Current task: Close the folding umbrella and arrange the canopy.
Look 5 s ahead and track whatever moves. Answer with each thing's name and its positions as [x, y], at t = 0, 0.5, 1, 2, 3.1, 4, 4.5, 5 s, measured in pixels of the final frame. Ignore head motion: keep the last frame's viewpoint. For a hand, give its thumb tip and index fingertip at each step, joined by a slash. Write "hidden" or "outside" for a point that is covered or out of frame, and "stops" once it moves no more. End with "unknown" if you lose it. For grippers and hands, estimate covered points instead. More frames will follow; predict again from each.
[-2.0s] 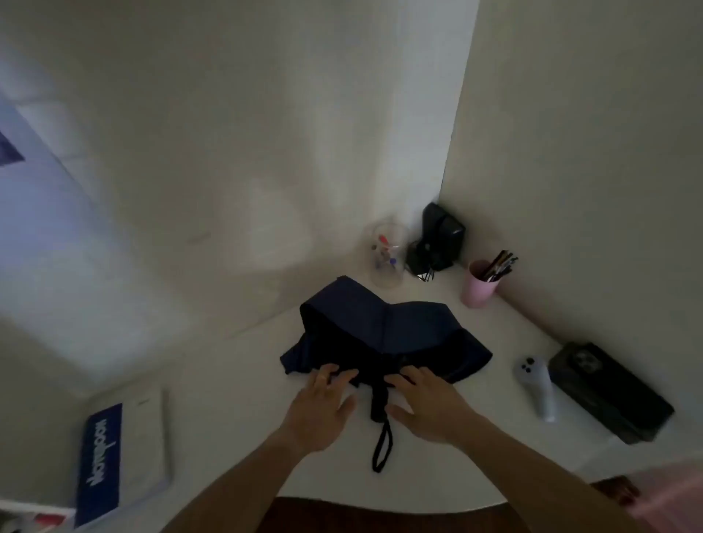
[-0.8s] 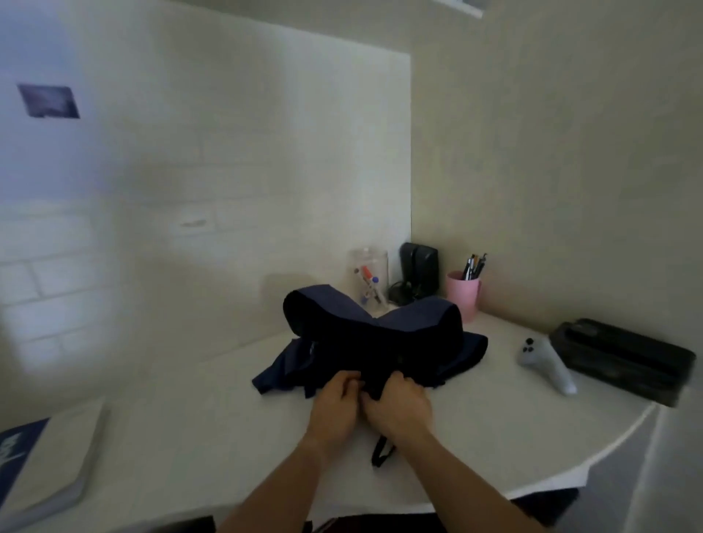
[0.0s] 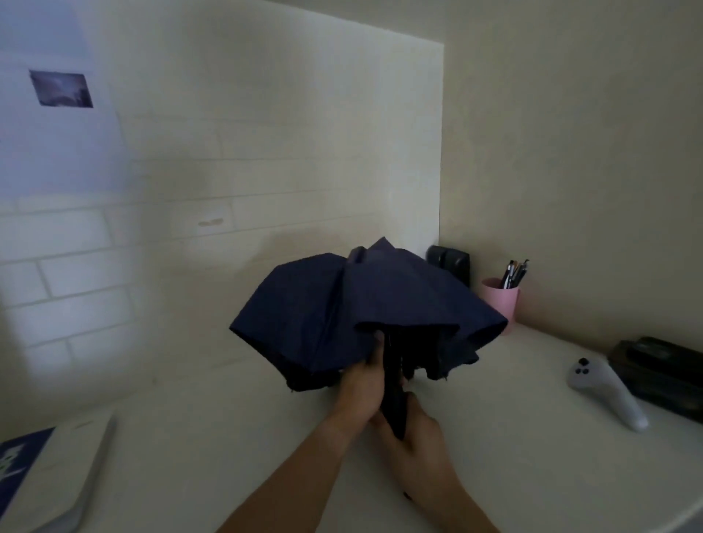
navy folding umbrella: [368, 313] [344, 313] [346, 338] [350, 332] [319, 351] [323, 377] [299, 385] [299, 395]
left hand: [380, 331]/[393, 350] [370, 363]/[372, 367] [377, 405]/[372, 388] [384, 320]/[332, 274] [330, 333]/[312, 322] [330, 367]/[291, 330] [368, 455]/[345, 390] [325, 429]/[312, 435]
right hand: [372, 409]/[383, 403] [492, 369]/[489, 360] [344, 321]/[402, 277] [337, 355]/[365, 301] [355, 384]/[361, 350] [419, 405]/[419, 379] [407, 421]/[410, 416] [407, 365]/[403, 362]

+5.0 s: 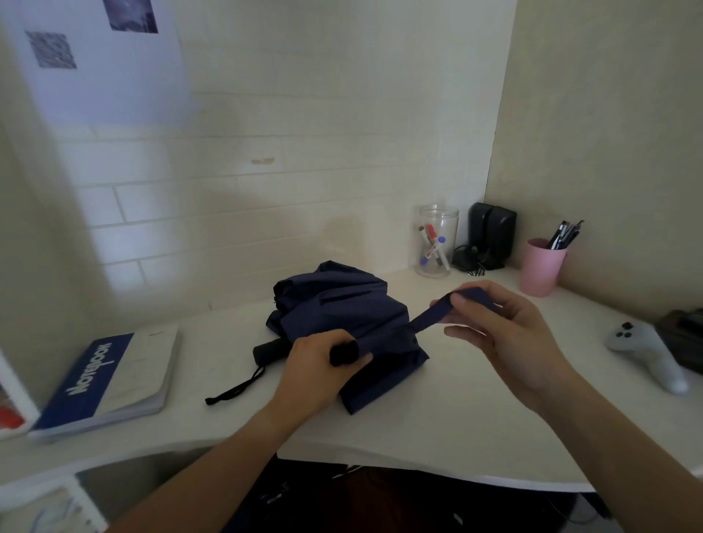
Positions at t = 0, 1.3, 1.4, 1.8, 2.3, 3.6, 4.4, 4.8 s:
navy folding umbrella: [346, 324] [337, 323] [336, 323] [334, 324] [334, 323] [335, 328] stops
left hand: [368, 356]/[356, 359] [329, 377]/[332, 359] [322, 372]/[326, 362] [296, 353]/[283, 353] [314, 341]/[306, 353] [314, 365]/[287, 354] [325, 426]/[340, 387] [293, 305]/[286, 315]
right hand: [456, 302]/[451, 300] [367, 389]/[374, 357] [369, 381]/[372, 358] [378, 353]/[378, 346] [369, 364]/[367, 355] [398, 364]/[379, 348] [368, 404]/[349, 383] [364, 315]/[374, 290]

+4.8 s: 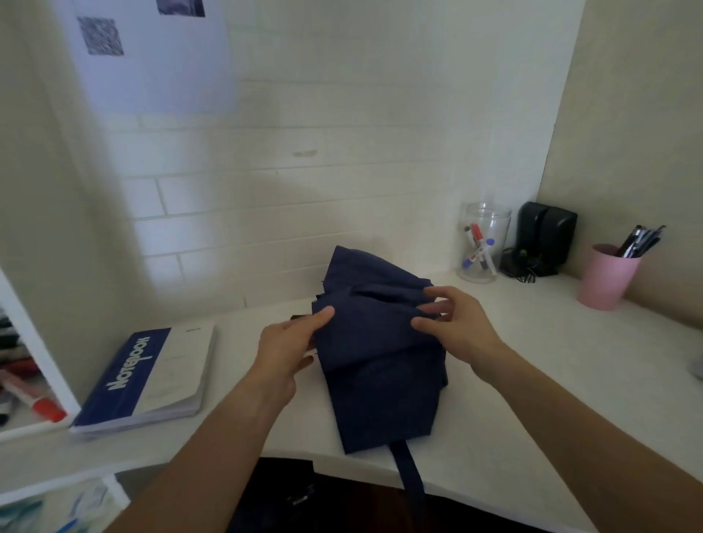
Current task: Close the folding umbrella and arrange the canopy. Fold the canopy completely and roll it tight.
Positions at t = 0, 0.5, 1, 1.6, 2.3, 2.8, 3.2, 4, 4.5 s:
navy folding umbrella: [379, 341] [381, 343] [379, 346] [377, 354] [380, 351] [380, 346] [379, 354] [377, 363] [379, 368]
left hand: [336, 310]/[327, 319] [344, 358]/[352, 351] [358, 386]/[370, 364] [370, 422]/[339, 411] [376, 468]/[378, 427] [386, 429]/[390, 401] [387, 435]/[392, 409] [348, 403]/[321, 446] [351, 409]/[339, 432]
right hand: [411, 324]/[421, 296] [423, 361]/[415, 343] [413, 374]/[409, 387] [428, 373]/[426, 365] [425, 463]/[396, 412] [419, 448]/[398, 423] [382, 332]/[374, 289] [398, 432]/[375, 418] [433, 382]/[433, 366]

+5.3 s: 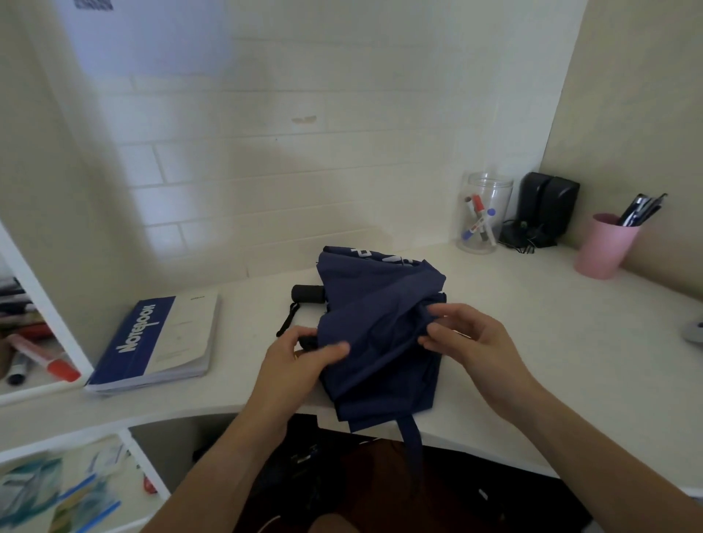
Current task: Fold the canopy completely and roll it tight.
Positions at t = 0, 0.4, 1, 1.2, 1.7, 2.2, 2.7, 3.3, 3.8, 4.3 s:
left hand: [347, 344]/[333, 332] [322, 314]/[332, 322] [344, 343]/[341, 329] [333, 352]/[341, 339] [341, 359]/[341, 383] [349, 409]/[338, 384] [364, 422]/[372, 402] [350, 395]/[359, 382] [304, 237]/[301, 237] [312, 300]/[325, 296]
right hand: [431, 327]/[427, 316] [437, 329]/[430, 329] [415, 332]/[425, 331] [430, 333]/[436, 329] [430, 331]/[421, 349] [430, 380]/[415, 353] [437, 464]/[401, 402] [399, 418]/[392, 395] [401, 393]/[398, 383] [396, 383]/[394, 377]

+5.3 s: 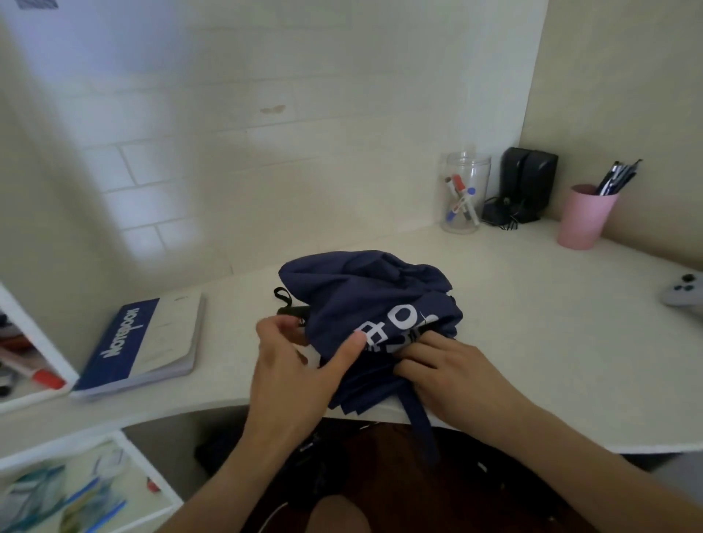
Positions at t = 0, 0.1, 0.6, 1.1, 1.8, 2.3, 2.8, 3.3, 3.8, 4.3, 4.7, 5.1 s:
navy folding umbrella: [371, 319] [373, 321] [376, 320] [375, 321] [371, 325] [367, 332] [362, 331] [361, 332] [362, 332] [361, 328] [361, 336] [369, 333]
left hand: [363, 339]/[305, 321] [365, 356]/[313, 330] [368, 350]/[341, 315] [380, 367]/[363, 333] [360, 365]/[342, 340] [336, 368]/[324, 369] [297, 381]/[283, 366] [326, 414]/[329, 400] [309, 422]/[312, 416] [313, 386]/[327, 358] [339, 389]/[265, 328] [334, 389]/[300, 325]
right hand: [410, 382]/[398, 376] [408, 386]/[398, 378] [421, 414]/[396, 383] [437, 347]/[450, 317] [435, 351]/[444, 327] [446, 357]/[444, 348] [428, 369]/[411, 366] [416, 396]/[416, 386] [429, 378]/[435, 379] [408, 384]/[393, 369] [409, 376]/[411, 323] [431, 345]/[433, 337]

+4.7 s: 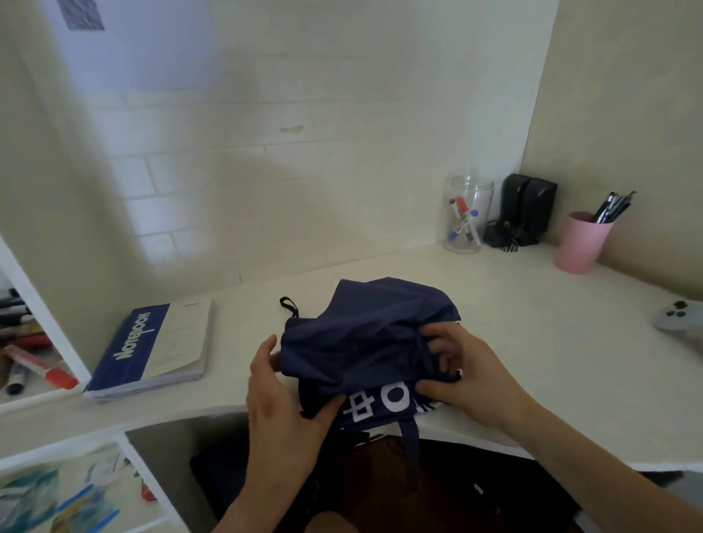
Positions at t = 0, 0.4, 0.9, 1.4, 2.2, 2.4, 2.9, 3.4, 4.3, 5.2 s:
navy folding umbrella: [371, 346] [378, 344] [382, 346] [390, 349] [390, 349] [390, 348] [392, 345] [390, 347] [393, 343] [389, 362]
left hand: [348, 397]/[280, 335] [343, 397]/[314, 334] [327, 365]/[332, 387] [333, 402]/[333, 384] [343, 355]/[341, 350] [347, 357]/[346, 349] [340, 373]/[346, 369] [306, 389]/[320, 379] [373, 419]/[383, 400] [349, 412]/[342, 387]
right hand: [416, 388]/[419, 336] [437, 358]/[440, 350] [432, 354]/[439, 362] [456, 379]/[439, 372] [434, 344]/[426, 336] [438, 316]/[434, 350] [434, 357]/[456, 312] [434, 394]/[423, 391] [405, 312]/[400, 294] [451, 414]/[407, 383]

